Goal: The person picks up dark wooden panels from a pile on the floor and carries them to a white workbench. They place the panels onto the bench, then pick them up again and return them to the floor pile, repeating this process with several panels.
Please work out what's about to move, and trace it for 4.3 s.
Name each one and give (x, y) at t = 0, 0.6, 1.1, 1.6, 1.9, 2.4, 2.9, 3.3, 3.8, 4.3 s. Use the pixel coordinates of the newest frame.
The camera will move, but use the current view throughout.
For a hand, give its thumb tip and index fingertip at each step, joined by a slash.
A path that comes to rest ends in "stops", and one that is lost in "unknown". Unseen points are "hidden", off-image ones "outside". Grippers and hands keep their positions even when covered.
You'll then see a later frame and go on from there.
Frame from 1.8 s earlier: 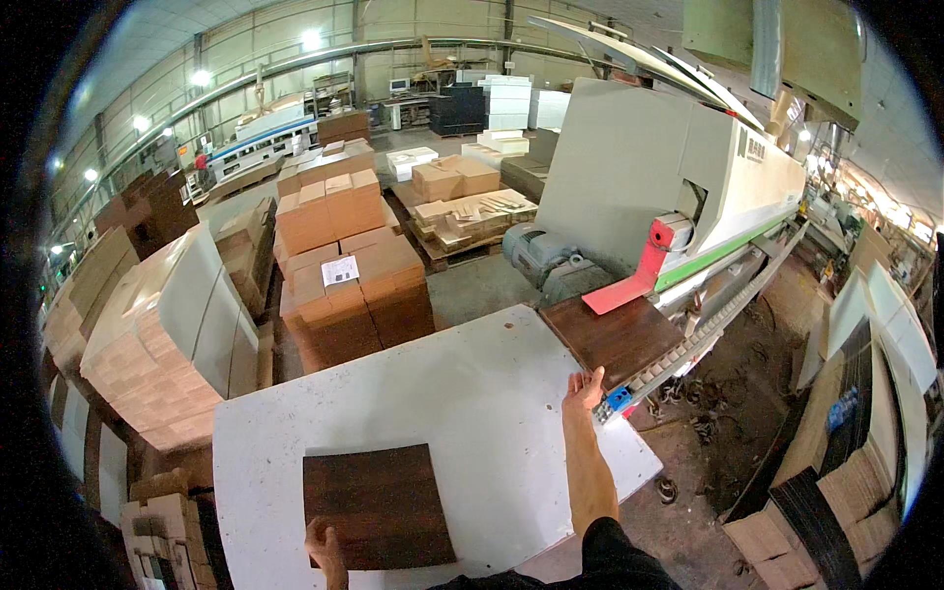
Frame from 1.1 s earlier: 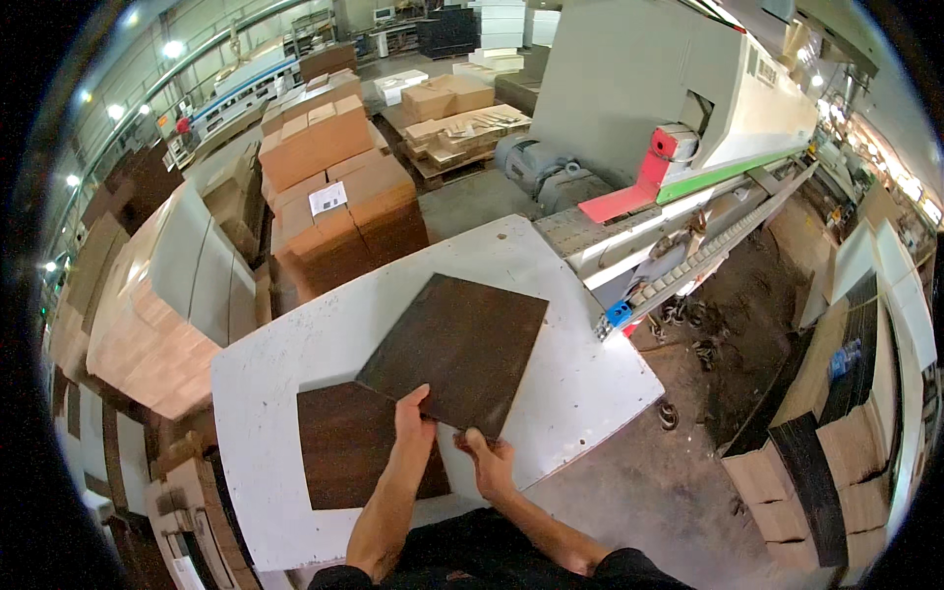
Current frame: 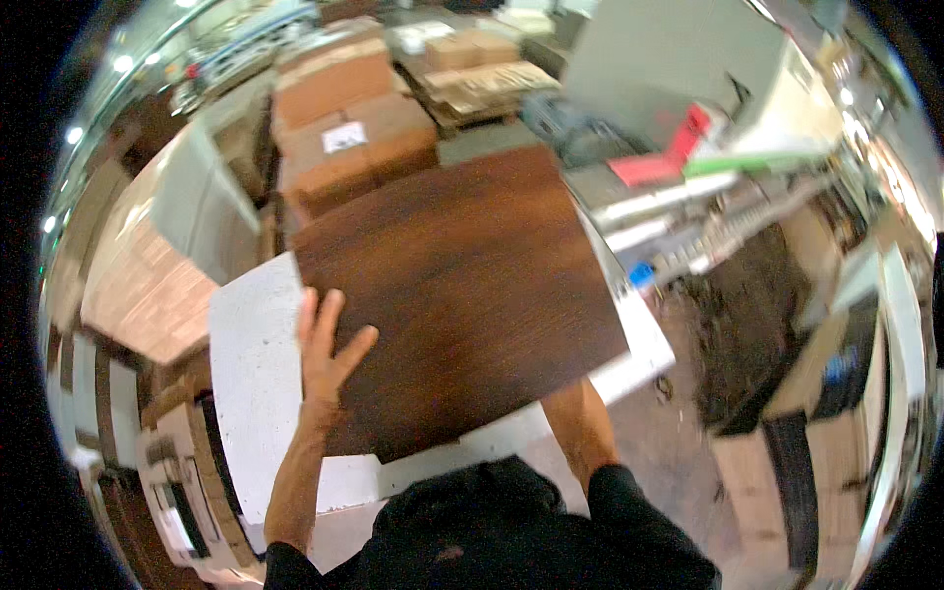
dark wooden panel: (457, 302) (492, 284) (461, 305) (344, 286) (322, 337) (355, 399) (355, 382) stops
dark wooden panel: hidden hidden hidden (584, 213) (584, 213) (584, 213) (584, 213) (584, 213) (602, 196) (484, 254)
left hand: (372, 353)/(365, 318) (367, 370)/(390, 352) (343, 367)/(355, 344) (272, 347)/(273, 333) (275, 375)/(279, 359) (314, 407)/(312, 404) (299, 389)/(294, 385) (319, 416)/(318, 408) (349, 392)/(350, 386) (405, 305)/(401, 296)
right hand: (564, 295)/(514, 290) (566, 295)/(534, 287) (576, 266)/(560, 243) (483, 299)/(470, 300) (469, 314)/(460, 329) (465, 385)/(487, 393) (489, 351)/(492, 356) (613, 275)/(602, 287) (602, 260)/(608, 256) (470, 380)/(472, 365)

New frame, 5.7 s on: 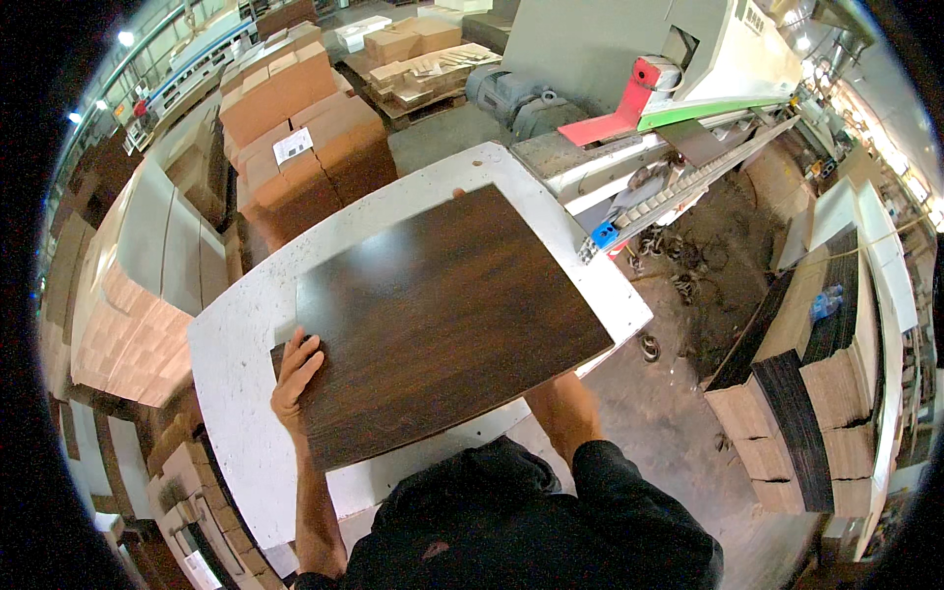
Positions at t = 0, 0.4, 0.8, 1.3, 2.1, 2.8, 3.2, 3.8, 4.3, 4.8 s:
dark wooden panel: (443, 327) (331, 328) (341, 389) (348, 385) (360, 439) (360, 439) (360, 439) (360, 439) hidden hidden
dark wooden panel: (693, 143) (693, 143) (693, 143) (693, 143) (550, 172) (292, 283) (202, 417) (235, 375) (277, 427) (326, 401)
left hand: (321, 373)/(324, 356) (256, 377)/(241, 368) (291, 406)/(278, 402) (304, 417)/(291, 412) (304, 406)/(293, 397) (292, 353)/(289, 337) (272, 399)/(263, 376) (266, 428)/(269, 404) (248, 432)/(235, 420) (274, 414)/(271, 417)
right hand: (542, 272)/(514, 249) (456, 367)/(453, 374) (447, 409)/(468, 408) (432, 417)/(442, 386) (564, 229)/(569, 222) (423, 356)/(420, 336) (483, 233)/(429, 220) (470, 246)/(431, 237) (476, 247)/(423, 237) (433, 413)/(446, 412)

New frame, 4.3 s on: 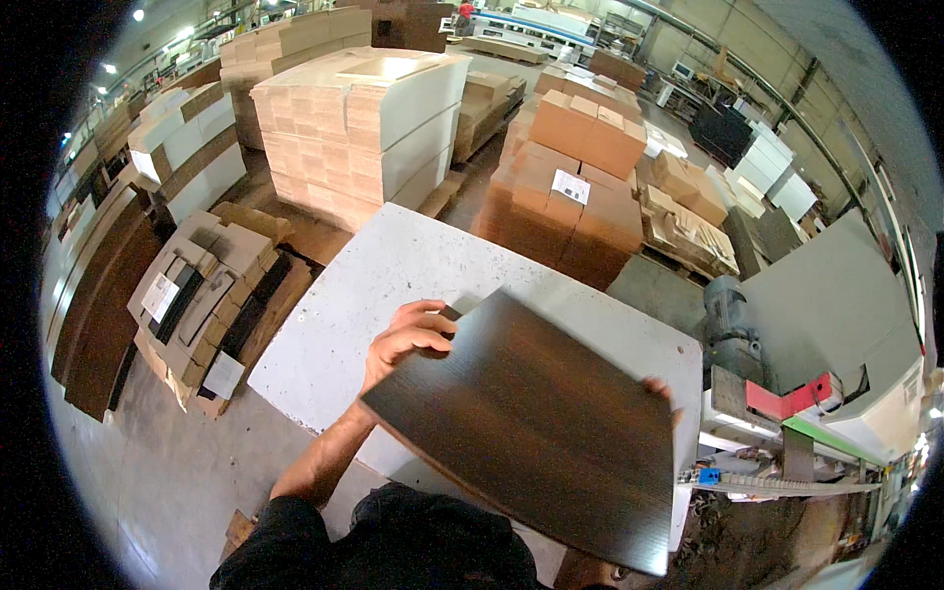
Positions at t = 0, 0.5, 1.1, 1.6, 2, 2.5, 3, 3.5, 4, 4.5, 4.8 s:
dark wooden panel: (538, 420) (465, 391) (473, 401) (470, 396) (470, 396) (470, 396) hidden hidden hidden hidden hidden
dark wooden panel: hidden (755, 425) (755, 425) (755, 425) (752, 422) (597, 410) (518, 395) (432, 384) (426, 411) (437, 406) (430, 378)
left hand: (450, 371)/(446, 349) (405, 345)/(395, 341) (418, 361)/(413, 349) (398, 349)/(389, 331) (472, 366)/(467, 354) (499, 379)/(488, 366) (415, 358)/(392, 338) (402, 383)/(398, 365) (400, 388)/(406, 369) (398, 400)/(425, 335) (404, 399)/(429, 320)
right hand: (674, 422)/(659, 387) (511, 474)/(510, 479) (507, 464)/(521, 457) (678, 453)/(671, 449) (686, 447)/(691, 445) (482, 463)/(477, 461) (543, 431)/(578, 430) (469, 479)/(498, 484) (455, 526)/(456, 530) (493, 522)/(514, 517) (501, 525)/(531, 516)

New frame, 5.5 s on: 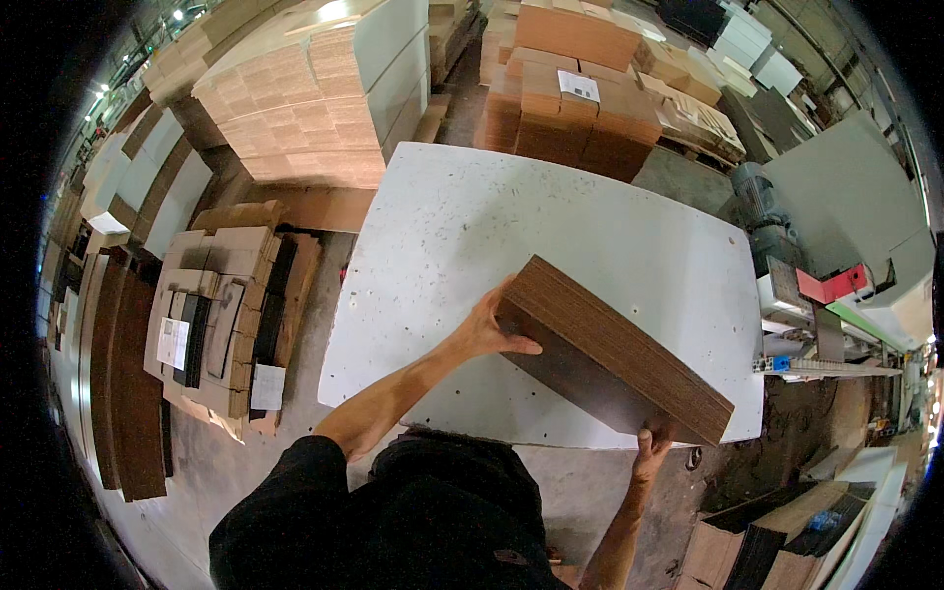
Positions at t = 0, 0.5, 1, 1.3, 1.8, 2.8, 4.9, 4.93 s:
dark wooden panel: (608, 357) (575, 389) (442, 524) (344, 565) (270, 589) outside outside outside
left hand: (537, 352)/(531, 278) (508, 345)/(505, 304) (462, 467)/(482, 431) (377, 554)/(406, 530) outside outside outside outside
right hand: (642, 430)/(664, 408) (597, 452)/(621, 452) (434, 572)/(436, 564) (329, 582)/(336, 566) (253, 579)/(262, 561) outside outside outside

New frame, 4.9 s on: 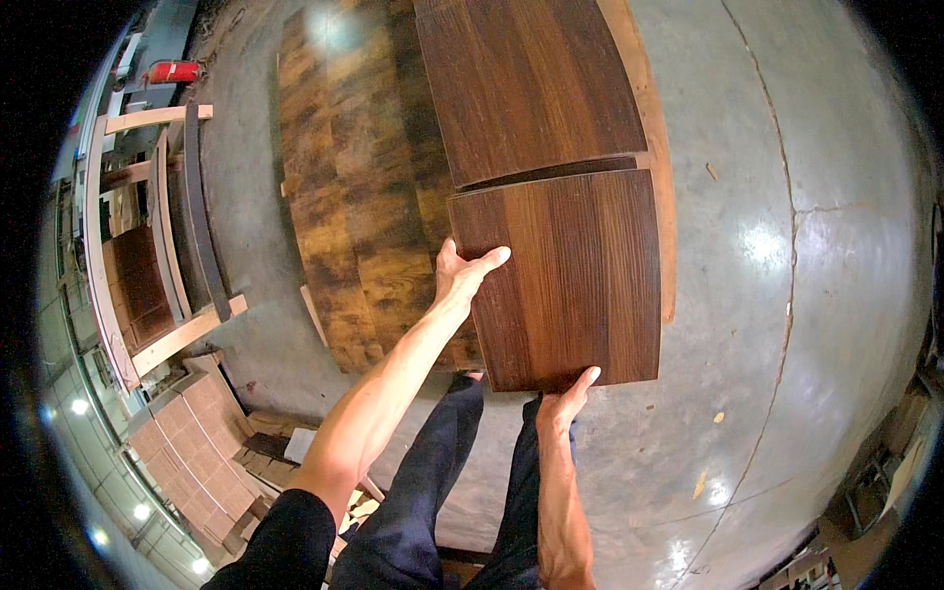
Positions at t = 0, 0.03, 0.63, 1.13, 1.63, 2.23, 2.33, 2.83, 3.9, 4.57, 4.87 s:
dark wooden panel: (561, 280) (561, 277) (566, 271) (563, 260) (546, 260) (555, 263) (567, 267) (567, 267) (567, 267) hidden hidden
left hand: (505, 252)/(473, 239) (506, 252)/(474, 238) (522, 311)/(498, 288) (539, 364)/(505, 335) (523, 257)/(483, 235) (513, 267)/(472, 244) (490, 300)/(452, 278) (372, 477)/(369, 468) (219, 435)/(219, 437) (129, 334)/(135, 328) (91, 287)/(95, 281)
right hand: (601, 372)/(574, 358) (601, 370)/(573, 356) (676, 359)/(672, 348) (676, 281)/(662, 297) (663, 194)/(644, 209) (681, 210)/(670, 212) (710, 266)/(715, 258) (522, 564)/(535, 549) (323, 499)/(334, 500) (224, 319)/(229, 325) (136, 200)/(147, 197)

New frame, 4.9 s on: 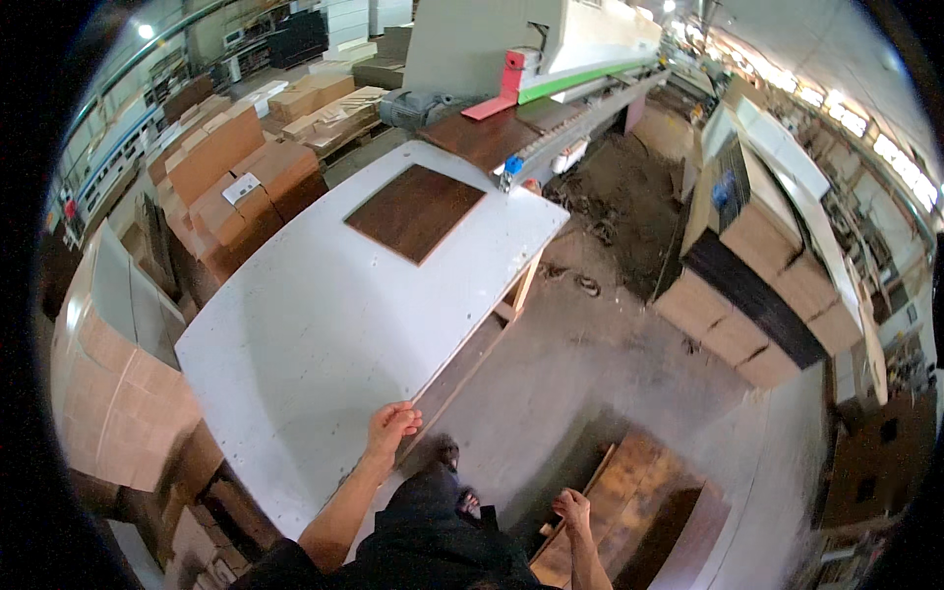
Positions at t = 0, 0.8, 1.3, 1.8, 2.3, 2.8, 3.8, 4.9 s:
dark wooden panel: (543, 114) (543, 114) (491, 117) (452, 143) (423, 148) (425, 173) (441, 176) (438, 179)
left hand: (411, 413)/(411, 406) (395, 314)/(394, 317) (402, 275)/(395, 283) (403, 207)/(388, 223) (387, 265)/(358, 275) (403, 262)/(372, 266) (392, 288)/(364, 292) (391, 285)/(372, 295)
right hand: (565, 492)/(561, 492) (489, 266)/(484, 270) (524, 127)/(525, 123) (486, 141)/(496, 146) (452, 184)/(459, 178) (464, 217)/(472, 201) (459, 221)/(470, 210) (476, 203)/(476, 195)

